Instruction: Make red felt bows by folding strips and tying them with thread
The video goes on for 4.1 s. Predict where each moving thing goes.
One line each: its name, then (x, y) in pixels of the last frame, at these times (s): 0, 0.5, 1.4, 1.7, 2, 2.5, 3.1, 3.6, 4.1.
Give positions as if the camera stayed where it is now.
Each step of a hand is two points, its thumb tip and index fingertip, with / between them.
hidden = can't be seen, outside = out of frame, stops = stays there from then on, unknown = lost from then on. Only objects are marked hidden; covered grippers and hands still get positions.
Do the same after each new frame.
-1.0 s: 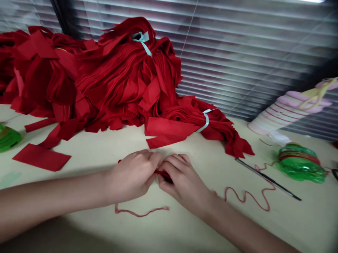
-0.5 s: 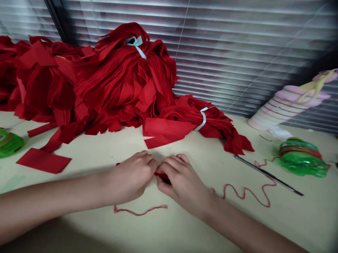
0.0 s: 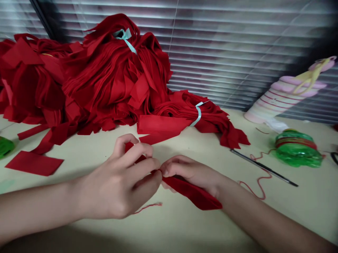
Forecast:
red felt bow strip: (164, 179) (164, 184) (163, 183) (140, 149) (127, 168) (133, 183) (123, 190) (126, 196) (131, 206)
short red thread: (139, 211) (139, 211) (139, 211) (139, 211) (116, 199) (142, 170) (140, 170) (150, 174) hidden
left hand: (153, 178)/(158, 178) (151, 174)/(155, 183) (155, 174)/(155, 175) (137, 153)/(138, 148) (119, 174)/(122, 172) (125, 188)/(128, 186) (122, 190)/(129, 170) (117, 196)/(128, 190) (121, 199)/(133, 198)
right hand: (162, 173)/(164, 174) (162, 180)/(164, 185) (161, 177)/(167, 183) (153, 177)/(151, 180) (112, 227)/(112, 219) (139, 190)/(137, 189) (133, 192)/(133, 190) (158, 182)/(157, 183) (139, 208)/(130, 204)

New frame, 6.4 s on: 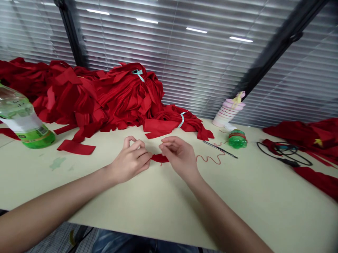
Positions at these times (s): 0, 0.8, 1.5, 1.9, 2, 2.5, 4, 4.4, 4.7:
red felt bow strip: (153, 157) (154, 159) (148, 153) (146, 148) (145, 147) (144, 146) (153, 172) (148, 160) (146, 151)
short red thread: (161, 153) (155, 150) (160, 157) (151, 154) (150, 153) (151, 152) (156, 167) (150, 161) (147, 157)
left hand: (149, 156)/(149, 160) (149, 157)/(151, 160) (145, 155)/(146, 155) (145, 150)/(144, 150) (145, 149)/(143, 149) (145, 147)/(143, 149) (151, 173)/(152, 174) (145, 163)/(146, 163) (144, 154)/(144, 155)
right hand: (163, 145)/(163, 142) (160, 149)/(160, 153) (162, 158)/(161, 162) (161, 159)/(162, 163) (157, 161)/(158, 164) (159, 154)/(160, 160) (163, 150)/(166, 153) (155, 163)/(157, 168) (150, 168)/(152, 172)

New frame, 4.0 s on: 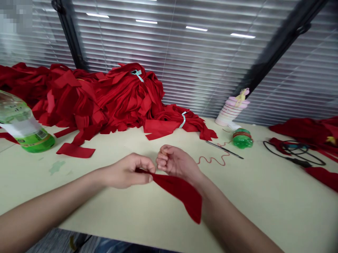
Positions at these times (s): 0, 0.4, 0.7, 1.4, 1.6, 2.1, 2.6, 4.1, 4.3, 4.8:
red felt bow strip: (153, 176) (148, 163) (146, 153) (151, 160) (148, 179) (148, 158) (149, 154) (148, 157) (148, 157) (147, 153)
short red thread: (156, 170) (150, 164) (146, 160) (147, 162) (148, 162) (148, 164) (149, 161) hidden hidden (149, 159)
left hand: (150, 177)/(152, 178) (145, 166)/(146, 166) (144, 157)/(144, 157) (151, 160)/(148, 163) (145, 180)/(151, 179) (147, 162)/(146, 161) (148, 156)/(147, 158) (148, 161)/(148, 158) (148, 159)/(148, 159) (146, 155)/(146, 156)
right hand: (163, 152)/(167, 156) (155, 167)/(157, 172) (150, 171)/(152, 176) (162, 155)/(165, 159) (160, 163)/(164, 168) (152, 170)/(154, 174) (153, 163)/(155, 171) (152, 170)/(148, 173) (154, 169)/(151, 174) (155, 166)/(154, 171)

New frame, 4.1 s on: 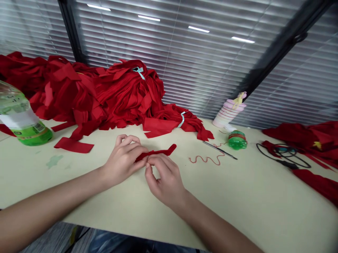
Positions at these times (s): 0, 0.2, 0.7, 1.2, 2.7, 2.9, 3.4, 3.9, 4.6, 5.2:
red felt bow strip: (147, 154) (147, 153) (147, 150) (148, 154) (150, 159) (149, 172) (145, 160) (147, 151) stops
left hand: (147, 157)/(147, 155) (148, 155)/(147, 155) (146, 152)/(145, 153) (147, 155)/(146, 157) (150, 160)/(150, 163) (147, 174)/(152, 175) (147, 161)/(146, 164) (144, 154)/(145, 153) stops
right hand: (151, 166)/(147, 169) (153, 166)/(150, 170) (154, 163)/(153, 167) (153, 162)/(153, 170) (164, 152)/(164, 156) (157, 161)/(159, 164) (153, 165)/(152, 170) (152, 162)/(155, 168) (150, 161)/(151, 170) (154, 162)/(153, 169)

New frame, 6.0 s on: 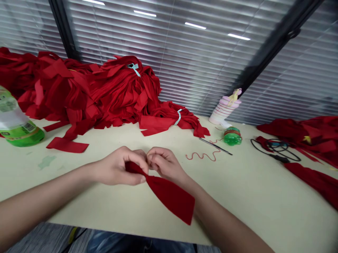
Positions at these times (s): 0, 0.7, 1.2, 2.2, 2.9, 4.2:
red felt bow strip: (146, 176) (140, 144) (145, 151) (145, 181) (161, 154) (157, 155)
left hand: (144, 177)/(148, 177) (142, 143)/(140, 147) (146, 151)/(146, 155) (143, 181)/(146, 181) (160, 154)/(159, 157) (166, 181)/(157, 154)
right hand: (152, 160)/(151, 164) (143, 157)/(145, 155) (148, 152)/(149, 157) (144, 164)/(147, 158) (172, 153)/(170, 145) (162, 184)/(162, 154)

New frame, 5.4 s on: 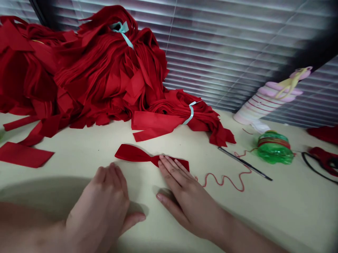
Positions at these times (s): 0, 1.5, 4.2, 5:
left hand: (138, 213)/(117, 178) (144, 197)/(116, 162) unknown
right hand: (161, 194)/(157, 165) (159, 201)/(157, 167) unknown

